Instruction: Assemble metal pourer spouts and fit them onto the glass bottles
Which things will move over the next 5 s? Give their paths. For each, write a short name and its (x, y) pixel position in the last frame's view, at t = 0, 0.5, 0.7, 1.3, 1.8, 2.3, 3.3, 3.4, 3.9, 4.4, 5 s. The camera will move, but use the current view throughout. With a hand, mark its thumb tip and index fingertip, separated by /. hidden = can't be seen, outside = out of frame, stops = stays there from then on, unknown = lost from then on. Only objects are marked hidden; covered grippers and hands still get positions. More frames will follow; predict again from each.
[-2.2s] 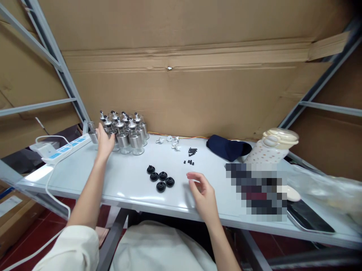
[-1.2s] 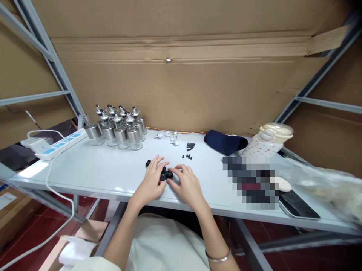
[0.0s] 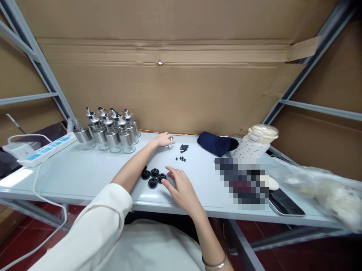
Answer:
bunch of metal spouts: (170, 142) (162, 148) stops
left hand: (173, 142)/(173, 139) (166, 142)/(165, 142) (163, 135)/(163, 132) (168, 166)/(176, 167) (186, 188)/(182, 176) (183, 191)/(185, 183) (178, 187)/(180, 180) stops
right hand: (163, 180)/(165, 168) (166, 177)/(167, 165) (171, 173)/(172, 161) (180, 173)/(176, 176) (185, 169)/(182, 173) (181, 170)/(178, 173) (182, 171)/(176, 170) (186, 171)/(182, 165) (184, 169)/(186, 158) (185, 180)/(181, 174) (182, 174)/(180, 176)

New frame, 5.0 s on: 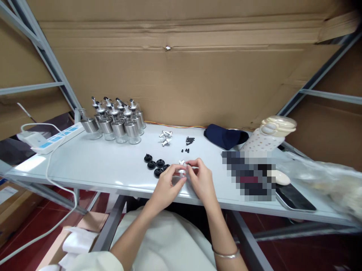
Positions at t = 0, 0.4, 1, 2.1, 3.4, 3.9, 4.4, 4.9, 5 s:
small black spout tip: hidden (189, 160) (192, 161) (191, 164) (190, 166) (188, 166) stops
left hand: (184, 178)/(187, 170) (185, 178)/(187, 170) (181, 174)/(180, 166) (184, 179)/(188, 173) (184, 180)/(189, 175) (183, 177)/(181, 165) (182, 176)/(184, 164) (183, 177)/(186, 167) (183, 178)/(186, 168)
right hand: (188, 166)/(186, 167) (190, 163)/(185, 159) (194, 162)/(190, 162) (192, 165)/(192, 162) (191, 166)/(191, 167) (190, 169)/(190, 169) (190, 169)/(187, 168) (191, 171)/(190, 172) (191, 172)/(190, 173)

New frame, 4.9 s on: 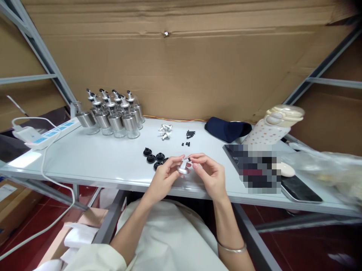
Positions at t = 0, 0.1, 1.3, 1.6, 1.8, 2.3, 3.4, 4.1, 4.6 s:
metal pourer spout: (184, 166) (184, 166) (191, 161) (191, 161) (196, 162) (193, 163) (185, 164) (183, 165) (186, 162)
round black stopper: (167, 162) (167, 162) (167, 162) (167, 162) (170, 162) (178, 163) (178, 162) (177, 163) (181, 162)
left hand: (184, 170)/(187, 160) (184, 170)/(187, 160) (157, 153)/(161, 143) (169, 161)/(172, 155) (171, 160)/(177, 156) (174, 158)/(177, 158) (180, 167)/(176, 161) (179, 167)/(178, 162) (179, 167)/(183, 159)
right hand: (193, 163)/(191, 165) (193, 164)/(191, 165) (186, 167)/(198, 158) (187, 166)/(192, 154) (188, 165)/(199, 160) (185, 167)/(192, 162) (178, 171)/(184, 164) (177, 171)/(183, 168) (181, 165)/(184, 162)

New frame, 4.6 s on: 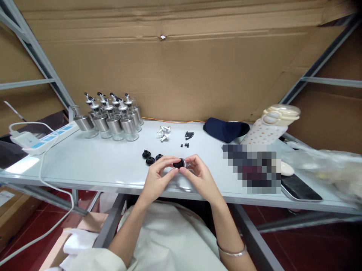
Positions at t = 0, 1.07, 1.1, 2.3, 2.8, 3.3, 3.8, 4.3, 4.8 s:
round black stopper: (179, 164) (181, 170) (181, 170) (180, 175) (181, 170) (180, 168) (181, 170) stops
left hand: (178, 169)/(182, 161) (179, 173)/(176, 167) (179, 174)/(176, 167) (181, 179)/(175, 173) (181, 176)/(178, 166) (179, 174)/(176, 165) (180, 171)/(179, 167) (181, 173)/(184, 165) (178, 172)/(179, 165)
right hand: (180, 167)/(183, 164) (182, 177)/(178, 165) (182, 177)/(179, 165) (181, 180)/(179, 175) (181, 175)/(179, 168) (181, 172)/(177, 163) (181, 169)/(180, 167) (185, 166)/(182, 165) (177, 173)/(183, 168)

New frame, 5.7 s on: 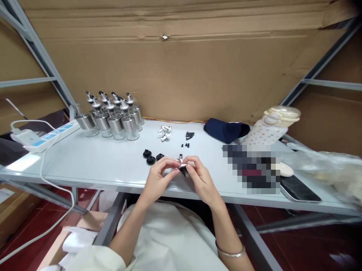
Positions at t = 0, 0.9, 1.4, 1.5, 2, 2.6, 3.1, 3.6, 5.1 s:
metal pourer spout: (182, 163) (181, 162) (183, 161) (182, 161) (184, 160) (195, 160) (188, 168) (190, 169) (191, 170)
round black stopper: (183, 170) (185, 170) hidden hidden hidden hidden (195, 170) (197, 171) (197, 174)
small black spout tip: (181, 156) (183, 154) (184, 153) (183, 153) (186, 153) (194, 152) hidden hidden hidden
left hand: (180, 170)/(180, 167) (167, 161)/(165, 159) (179, 132)/(185, 132) (185, 133)/(188, 134) (189, 134)/(187, 133) (187, 163)/(186, 160) (181, 160)/(178, 163) (182, 160)/(182, 161) (183, 163)/(185, 163)
right hand: (186, 164)/(181, 165) (184, 167)/(181, 166) (185, 168)/(179, 168) (185, 168)/(179, 169) (187, 167)/(180, 167) (191, 162)/(196, 156) (180, 171)/(187, 162) (181, 170)/(187, 163) (181, 169)/(186, 160)

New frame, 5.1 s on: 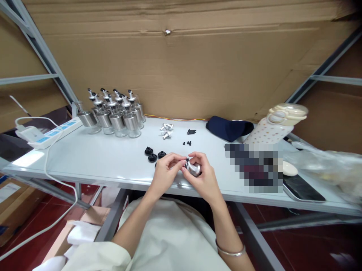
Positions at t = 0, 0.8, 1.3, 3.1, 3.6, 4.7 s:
glass bottle with steel sleeve: (88, 119) (88, 119) (88, 119) (85, 119) (76, 110) (182, 153)
metal pourer spout: (193, 168) (193, 169) (194, 170) (186, 158) (185, 155) (201, 151)
round black stopper: (199, 172) hidden hidden (187, 165) (185, 162) (196, 154)
black spout lever cap: (187, 162) (187, 163) (187, 165) (190, 150) (189, 148) (207, 143)
left hand: (185, 161)/(187, 161) (186, 162)/(186, 164) (180, 165)/(186, 165) (101, 109)/(79, 108) (92, 113)/(71, 97) (190, 163)/(177, 142)
right hand: (183, 167)/(188, 158) (184, 169)/(188, 158) (185, 167)/(186, 161) (186, 166)/(179, 158) (184, 167)/(179, 153) (198, 157)/(196, 147)

